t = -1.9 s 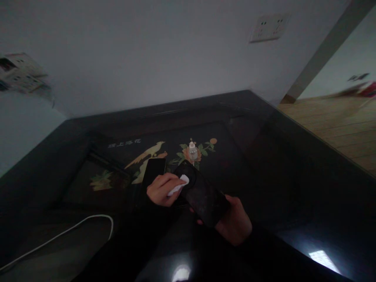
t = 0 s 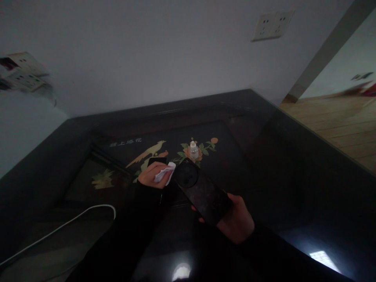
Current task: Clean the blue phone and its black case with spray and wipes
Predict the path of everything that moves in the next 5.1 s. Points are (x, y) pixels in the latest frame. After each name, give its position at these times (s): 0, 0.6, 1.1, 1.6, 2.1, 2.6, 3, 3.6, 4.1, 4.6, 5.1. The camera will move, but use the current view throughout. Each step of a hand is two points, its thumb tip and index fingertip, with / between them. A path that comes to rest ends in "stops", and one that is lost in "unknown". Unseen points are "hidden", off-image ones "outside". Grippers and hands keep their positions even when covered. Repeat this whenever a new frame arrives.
black phone case: (203, 192) (201, 194) (202, 197) stops
white wipe: (166, 173) (165, 173) (182, 161) (193, 180) (186, 185) (178, 173) (189, 195) (185, 195) (182, 196) (174, 174) (185, 185)
left hand: (169, 174)/(172, 169) (170, 171)/(170, 168) (181, 163)/(185, 161) (188, 175)/(195, 173) (185, 183)/(193, 178) (176, 174)/(182, 170) (187, 192)/(192, 187) (181, 193)/(188, 186) (178, 195)/(186, 188) (174, 176)/(179, 171) (182, 183)/(187, 178)

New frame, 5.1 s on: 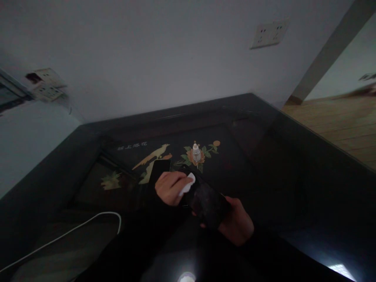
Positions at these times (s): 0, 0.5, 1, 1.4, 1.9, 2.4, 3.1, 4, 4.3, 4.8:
white wipe: (188, 184) (187, 194) (178, 193) (176, 188) (176, 175) (177, 176) (178, 196) (182, 186) (188, 192) (185, 188)
left hand: (185, 183)/(190, 177) (186, 192)/(191, 186) (176, 194)/(182, 188) (177, 194)/(183, 188) (174, 177)/(179, 173) (175, 180)/(180, 175) (179, 196)/(184, 192) (180, 188)/(187, 183) (186, 191)/(191, 185) (182, 186)/(188, 180)

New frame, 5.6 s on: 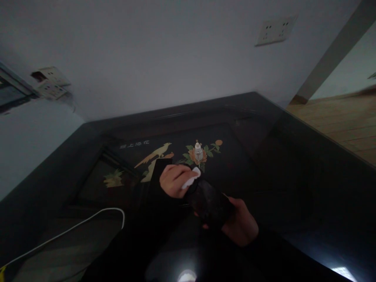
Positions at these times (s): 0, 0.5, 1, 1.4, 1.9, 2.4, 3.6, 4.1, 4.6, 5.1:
black phone case: (207, 198) (205, 194) (202, 181) (192, 175) (187, 172) (191, 167) stops
blue phone: (159, 168) (159, 168) (159, 168) (159, 168) (159, 168) (157, 184) (188, 202) (187, 204) (192, 215) (193, 216)
white wipe: (192, 177) (162, 191) (164, 211) (163, 208) (145, 189) (136, 182) (193, 246) (185, 230) (180, 207) (184, 195)
left hand: (189, 180)/(196, 174) (166, 191)/(172, 187) (168, 208)/(173, 206) (167, 207)/(171, 205) (150, 185)/(149, 184) (140, 178)/(145, 177) (199, 247)/(202, 242) (186, 222)/(189, 219) (186, 206)/(189, 202) (188, 199)/(192, 195)
right hand: (225, 195)/(206, 194) (227, 193)/(208, 189) (212, 201)/(206, 185) (193, 196)/(188, 180) (181, 194)/(181, 177) (163, 181)/(170, 168) (205, 187)/(189, 179) (202, 188)/(187, 182) stops

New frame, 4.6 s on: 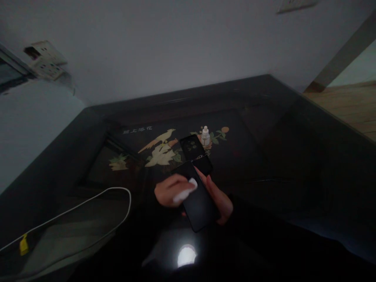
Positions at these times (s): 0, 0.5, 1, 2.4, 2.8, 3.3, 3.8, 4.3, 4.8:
blue phone: (197, 198) (198, 199) (196, 197) (193, 187) (193, 189) (196, 195) stops
white wipe: (186, 190) (189, 179) (185, 163) (213, 226) (211, 231) (185, 163) (178, 161) (177, 168) (175, 162)
left hand: (191, 190)/(195, 186) (194, 184)/(198, 180) (190, 166)/(193, 162) (213, 213)/(217, 210) (208, 211)/(212, 210) (186, 164)/(189, 161) (179, 161)/(182, 158) (182, 173)/(186, 168) (181, 168)/(184, 165)
right hand: (207, 173)/(192, 167) (207, 174)/(193, 168) (207, 173)/(192, 168) (215, 172)/(189, 174) (211, 171)/(191, 167) stops

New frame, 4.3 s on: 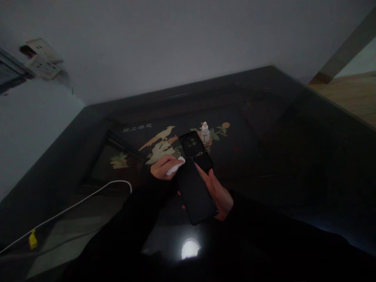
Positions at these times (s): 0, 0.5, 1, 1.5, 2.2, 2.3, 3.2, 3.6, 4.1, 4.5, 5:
blue phone: (196, 191) (196, 191) (195, 191) (195, 191) (194, 189) (194, 190) (190, 181) (196, 193) stops
white wipe: (176, 165) (174, 160) (167, 166) (167, 171) (189, 216) (200, 252) (201, 209) (177, 156) (172, 166) (168, 166) (176, 171)
left hand: (181, 170)/(186, 166) (180, 166)/(183, 162) (175, 173)/(178, 170) (173, 176)/(177, 173) (192, 211)/(198, 206) (199, 231)/(207, 227) (202, 200)/(208, 196) (182, 155)/(185, 152) (176, 166)/(180, 163) (173, 167)/(176, 164) (179, 171)/(182, 168)

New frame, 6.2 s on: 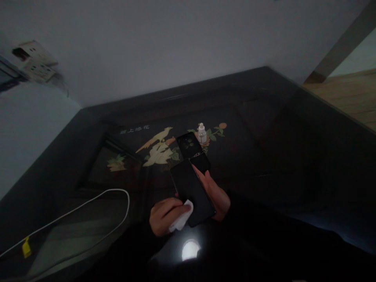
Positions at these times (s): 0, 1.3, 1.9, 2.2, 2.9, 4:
blue phone: (193, 192) (196, 188) (202, 211) (199, 210) (200, 216) (204, 210)
white wipe: (182, 216) (161, 198) (160, 217) (158, 211) (157, 172) (177, 179)
left hand: (186, 212)/(192, 205) (162, 198)/(166, 193) (154, 219)/(165, 211) (152, 212)/(157, 210) (161, 169)/(163, 166) (184, 175)/(184, 173)
right hand: (205, 169)/(188, 164) (202, 177)/(197, 161) (202, 198)/(198, 177) (210, 180)/(196, 175) (217, 188)/(202, 176) (214, 180)/(188, 190)

